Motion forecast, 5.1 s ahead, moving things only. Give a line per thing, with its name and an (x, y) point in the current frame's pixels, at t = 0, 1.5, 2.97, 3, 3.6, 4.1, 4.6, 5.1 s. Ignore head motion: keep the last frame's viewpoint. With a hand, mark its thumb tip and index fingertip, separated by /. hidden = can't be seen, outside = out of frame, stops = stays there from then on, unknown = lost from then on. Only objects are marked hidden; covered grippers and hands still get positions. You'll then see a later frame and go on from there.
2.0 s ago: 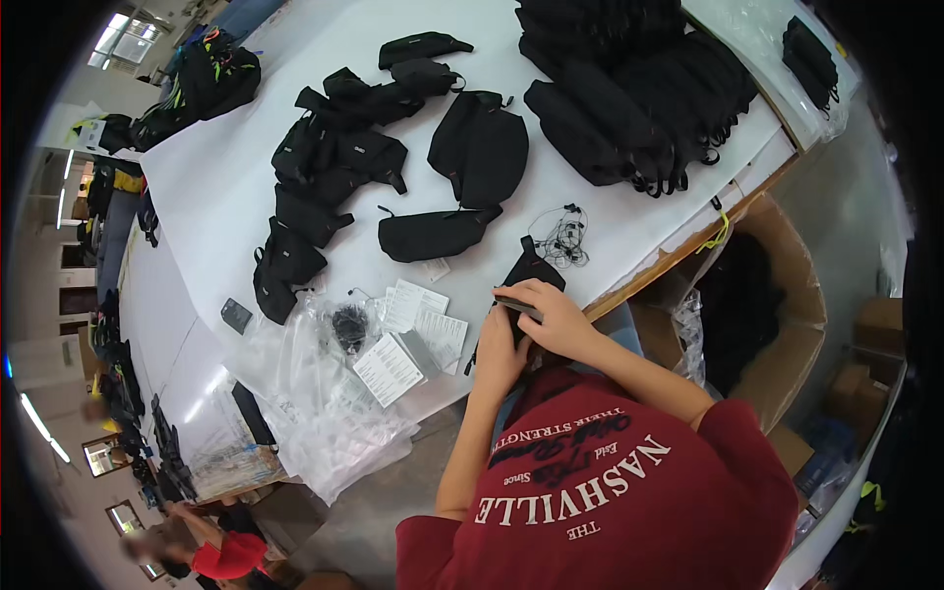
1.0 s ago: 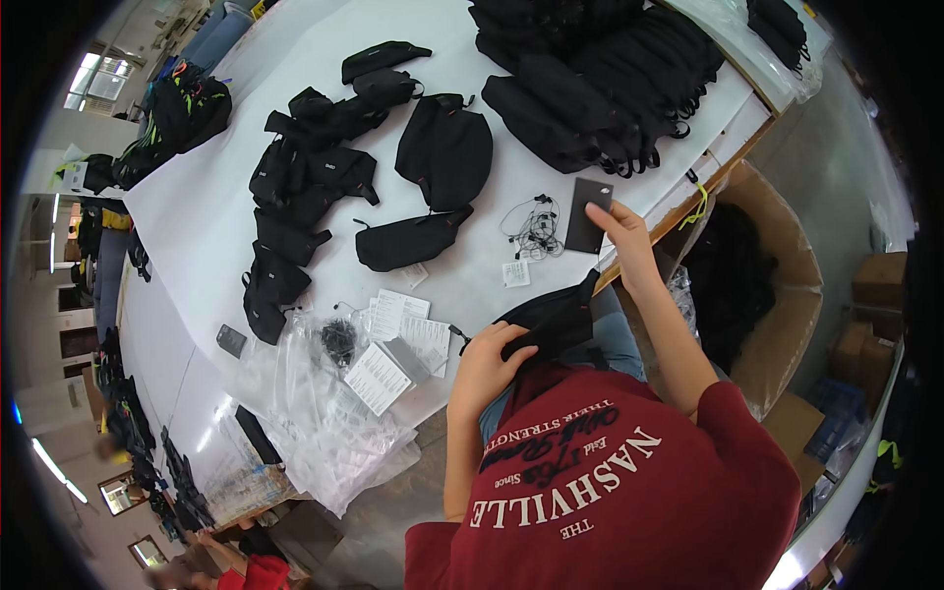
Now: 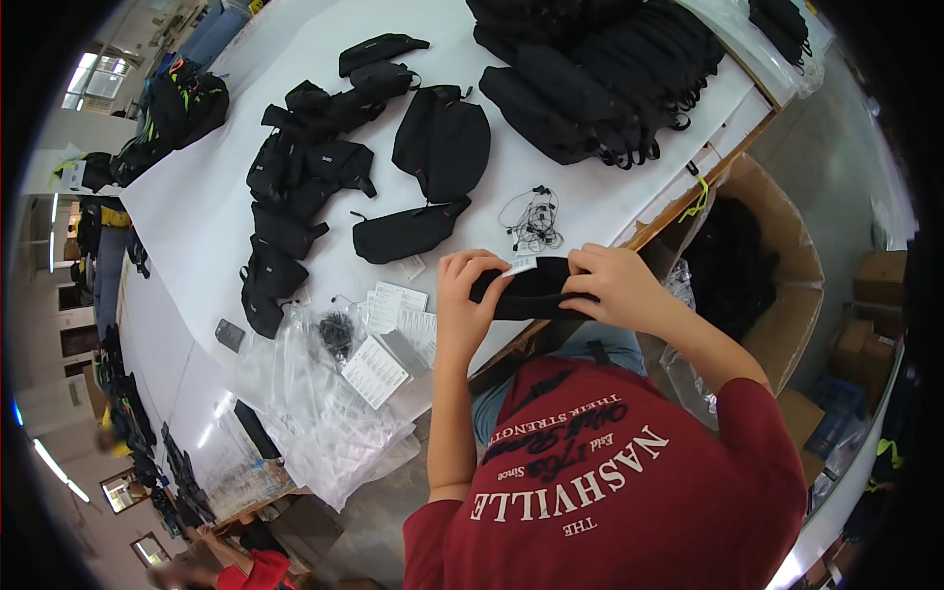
black zippered pouch: (531, 292) (475, 289) (448, 267) (447, 266) (434, 268) (495, 297) (527, 238) (562, 81)
left hand: (506, 277)/(501, 272) (482, 294)/(480, 268) (431, 261)/(443, 248) (430, 261)/(441, 247) (408, 274)/(421, 254) (447, 324)/(391, 278) (422, 325)/(407, 299) (369, 368)/(349, 373)
right hand: (570, 306)/(575, 295) (516, 253)/(490, 221) (513, 333)/(509, 321) (510, 330)/(507, 318) (533, 304)/(493, 279) (553, 295)/(525, 250) (578, 206)/(558, 182) (585, 120)/(573, 98)

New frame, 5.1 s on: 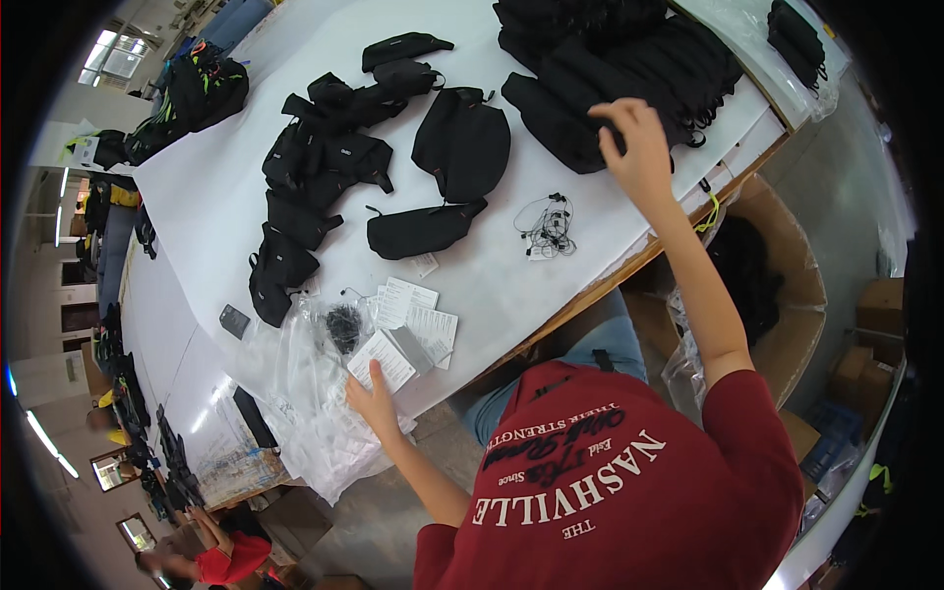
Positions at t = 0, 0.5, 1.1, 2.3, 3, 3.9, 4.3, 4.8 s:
black and white hang tag: (381, 364) (377, 368) (392, 352) (494, 310) (494, 331) (522, 351) (556, 343) (550, 299)
black tag string: hidden (536, 210) (518, 195) (563, 207) (517, 302) (526, 324) (525, 319) (550, 287)
left hand: (375, 362)/(353, 366) (363, 369)/(340, 374) (372, 357)/(351, 339) (470, 328)/(470, 299) (509, 327)/(493, 312) (506, 334)/(513, 330) (513, 317)/(513, 320) (477, 229)/(471, 220)
right hand: (607, 131)/(597, 109) (545, 212)/(550, 207) (539, 197)/(526, 193) (569, 229)/(575, 224) (525, 310)/(525, 304) (535, 327)/(535, 317) (538, 319)/(540, 325) (557, 307)/(556, 312)

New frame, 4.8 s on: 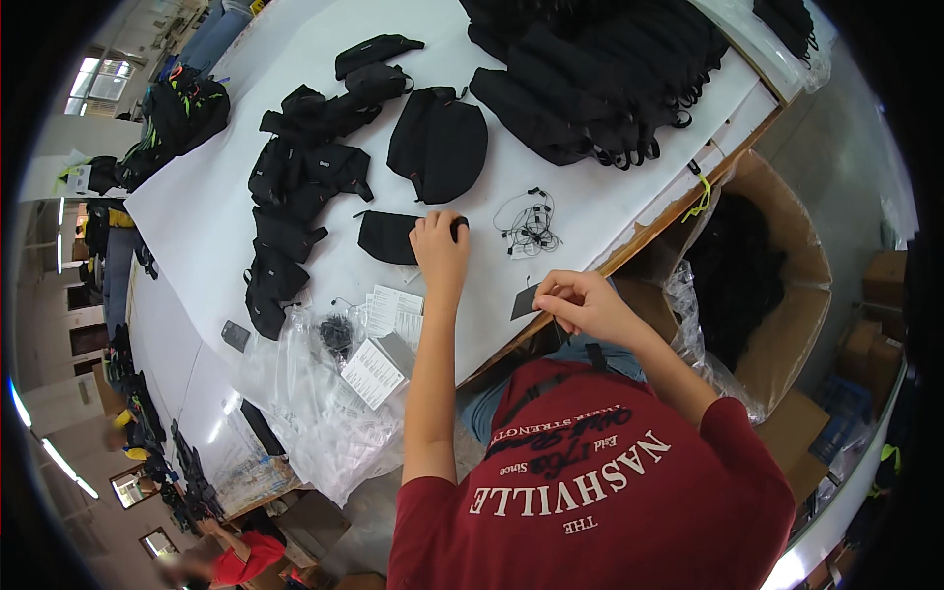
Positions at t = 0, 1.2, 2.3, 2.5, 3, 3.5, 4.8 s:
black zippered pouch: (401, 237) (426, 276) (435, 285) (434, 287) (436, 295) (475, 315) (462, 273)
black and white hang tag: (527, 301) (467, 272) (483, 294) (485, 297) (492, 300) (561, 332) hidden
black tag string: (531, 286) (469, 310) (483, 334) (485, 335) (499, 343) hidden hidden
left hand: (459, 227)/(453, 219) (452, 322)/(453, 318) (486, 340)/(479, 345) (486, 344)/(479, 350) (491, 356)/(484, 359) (551, 383)/(547, 377) (471, 304)/(474, 283)
right hand: (538, 306)/(539, 311) (490, 296)/(492, 288) (489, 331)/(501, 326) (487, 331)/(499, 328) (498, 332)/(507, 329) (502, 278)/(498, 306) (508, 279)/(516, 272)

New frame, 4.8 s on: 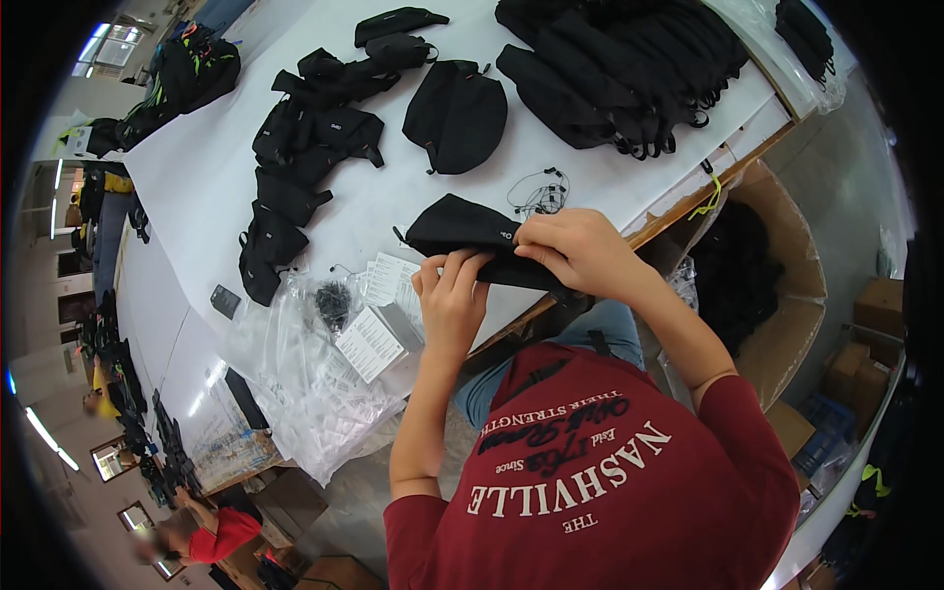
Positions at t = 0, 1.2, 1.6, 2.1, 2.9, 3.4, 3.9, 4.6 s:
black zippered pouch: (479, 240) (497, 264) (500, 263) (496, 265) (509, 268) (497, 273) (498, 278) (485, 274)
black and white hang tag: hidden (551, 301) (614, 274) (597, 153) (560, 183) hidden hidden hidden
black tag string: hidden (552, 267) (577, 238) (574, 205) (573, 220) hidden hidden hidden
left hand: (480, 278)/(485, 256) (512, 285)/(484, 255) (509, 281)/(490, 256) (507, 285)/(497, 277) (494, 298)/(489, 290) (505, 291)/(497, 280) (485, 250)/(468, 243) (464, 286)/(405, 275)
right hand: (524, 252)/(532, 246) (545, 312)/(561, 265) (613, 274)/(607, 238) (605, 151)/(596, 165) (567, 187)/(579, 193) (528, 287)/(536, 266) (533, 282)/(544, 267) (525, 290)/(537, 275)

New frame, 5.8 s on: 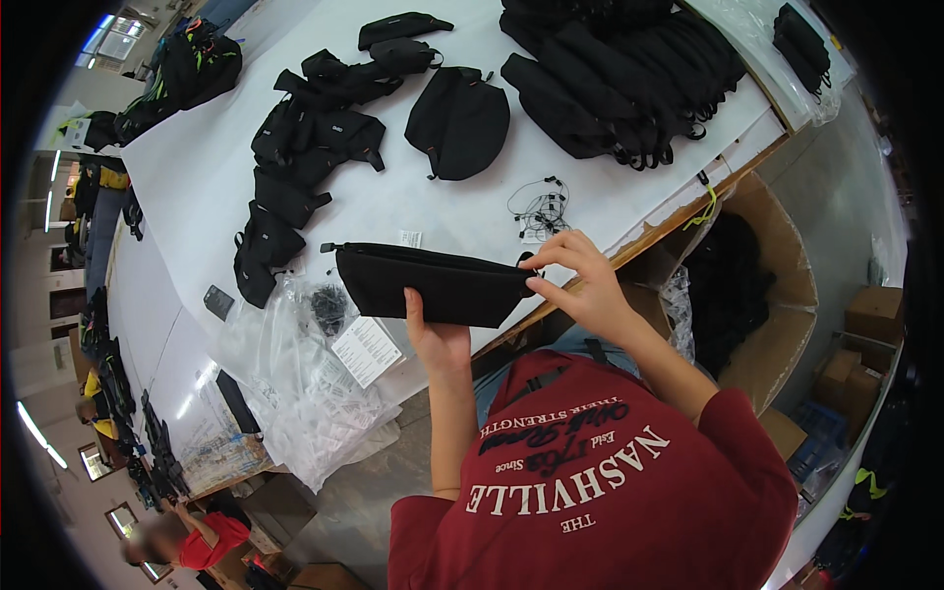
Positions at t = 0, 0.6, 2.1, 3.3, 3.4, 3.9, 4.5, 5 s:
black zippered pouch: (432, 286) (515, 310) (447, 256) (647, 58) (649, 47) (632, 51) stops
black tag string: hidden hidden hidden hidden hidden hidden (533, 196) (555, 182)
left hand: (399, 293)/(411, 266) (500, 305)/(506, 269) (394, 266)/(416, 239) (363, 322)/(339, 308) (332, 345)/(301, 344) (357, 346)/(335, 347) (336, 353)/(319, 362) (327, 360)/(318, 353)
right hand: (536, 283)/(532, 267) (525, 249)/(511, 226) (525, 298)/(514, 253) (670, 117)/(680, 89) (693, 61)/(712, 41) (645, 91)/(658, 58) (538, 198)/(542, 195) (557, 167)/(563, 165)

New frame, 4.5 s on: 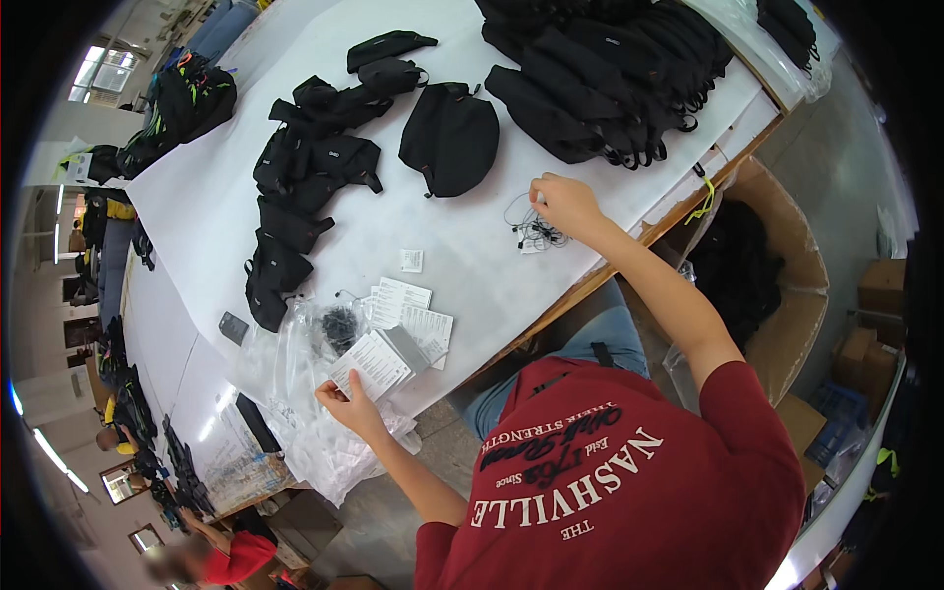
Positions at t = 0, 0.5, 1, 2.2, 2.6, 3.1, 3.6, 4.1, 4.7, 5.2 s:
black zippered pouch: (422, 130) (422, 130) (422, 130) (422, 130) (422, 130) (422, 130) (422, 130) (431, 139) (462, 243) (468, 244)
black and white hang tag: (367, 367) (360, 371) (382, 368) (487, 328) (483, 332) (495, 366) (499, 302) (522, 307) (521, 290) (520, 278)
black tag string: (531, 204) (548, 190) (609, 186) (516, 300) (495, 309) (489, 336) (484, 295) (512, 287) (508, 300) (503, 303)
left hand: (350, 370)/(333, 380) (340, 379)/(332, 372) (365, 362)/(342, 352) (496, 320)/(487, 317) (489, 328)/(477, 325) (475, 337)/(482, 336) (466, 284)/(467, 289) (438, 187)/(430, 188) (496, 306)/(493, 290) (498, 314)/(495, 305)
right hand: (536, 206)/(540, 202) (549, 174)/(555, 172) (637, 186)/(640, 173) (529, 303)/(531, 296) (504, 317)/(506, 307) (503, 342)/(500, 330) (499, 316)/(508, 318) (526, 310)/(528, 309) (510, 305)/(509, 299) (517, 309)/(514, 303)

